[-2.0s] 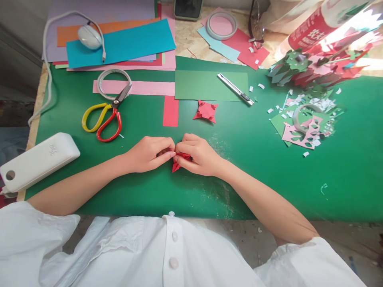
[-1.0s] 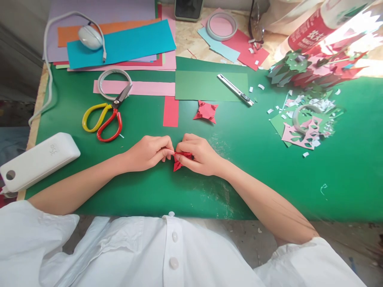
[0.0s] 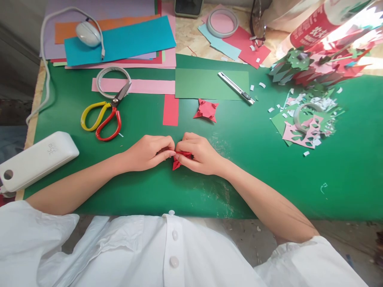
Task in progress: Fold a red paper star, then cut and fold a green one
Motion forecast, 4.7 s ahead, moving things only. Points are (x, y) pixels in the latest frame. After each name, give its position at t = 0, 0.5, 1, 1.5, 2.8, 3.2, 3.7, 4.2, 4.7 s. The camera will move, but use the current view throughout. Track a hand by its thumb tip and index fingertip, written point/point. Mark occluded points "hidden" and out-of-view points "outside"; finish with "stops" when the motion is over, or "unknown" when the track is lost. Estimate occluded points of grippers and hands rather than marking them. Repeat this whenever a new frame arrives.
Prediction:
red folded paper star: (181, 159) (181, 159) (180, 159) (180, 159) (180, 157) (180, 153) (180, 153) (175, 142) (177, 146)
left hand: (173, 151)/(167, 155) (174, 152)/(167, 155) (174, 151)/(167, 155) (174, 151)/(167, 155) (173, 147)/(167, 154) (175, 143)/(166, 149) (173, 149)/(174, 151) (169, 138)/(166, 136) (171, 143)/(172, 144)
right hand: (175, 153)/(185, 160) (176, 153)/(185, 160) (176, 153)/(184, 160) (176, 153)/(183, 160) (175, 152)/(184, 160) (175, 149)/(182, 152) (175, 149)/(178, 151) (179, 140)/(183, 144) (180, 144)/(181, 146)

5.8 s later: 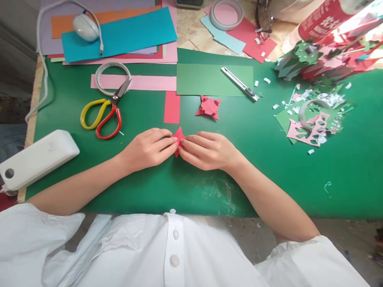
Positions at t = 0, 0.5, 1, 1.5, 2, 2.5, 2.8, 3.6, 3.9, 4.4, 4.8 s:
left hand: (172, 144)/(178, 145) (173, 146)/(170, 151) (176, 147)/(172, 149) (174, 146)/(173, 148) (174, 146)/(173, 148) (174, 145)/(173, 147) (174, 146)/(173, 147) (170, 145)/(171, 141) (169, 144)/(172, 141) (175, 149)/(174, 140) (174, 144)/(176, 141)
right hand: (183, 150)/(183, 154) (184, 150)/(186, 155) (181, 148)/(184, 153) (184, 146)/(184, 154) (183, 147)/(182, 152) (182, 151)/(189, 154) (180, 150)/(190, 153) (185, 145)/(183, 143) (187, 144)/(183, 143) (196, 141)/(180, 140) (186, 139)/(181, 140)

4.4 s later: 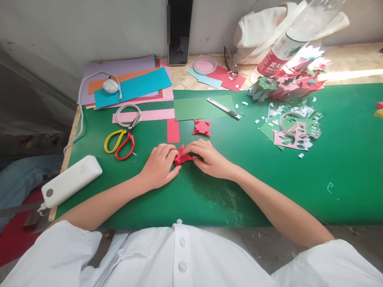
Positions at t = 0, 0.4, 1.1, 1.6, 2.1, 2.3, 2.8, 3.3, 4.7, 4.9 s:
right hand: (196, 156)/(182, 156) (187, 155)/(183, 156) (189, 154)/(184, 157) (189, 157)/(187, 160) (187, 156)/(185, 157) stops

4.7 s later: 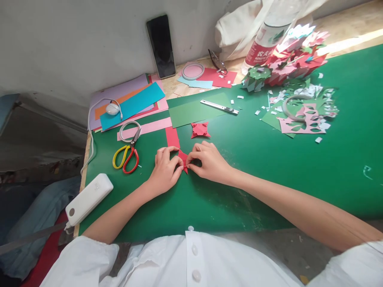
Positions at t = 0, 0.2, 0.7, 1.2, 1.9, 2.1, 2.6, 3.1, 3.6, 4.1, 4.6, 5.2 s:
right hand: (188, 162)/(188, 165) (188, 162)/(187, 159) (188, 162)/(186, 156) (197, 153)/(186, 159) (189, 157)/(189, 159) (189, 157)/(190, 159) (189, 158)/(190, 160) stops

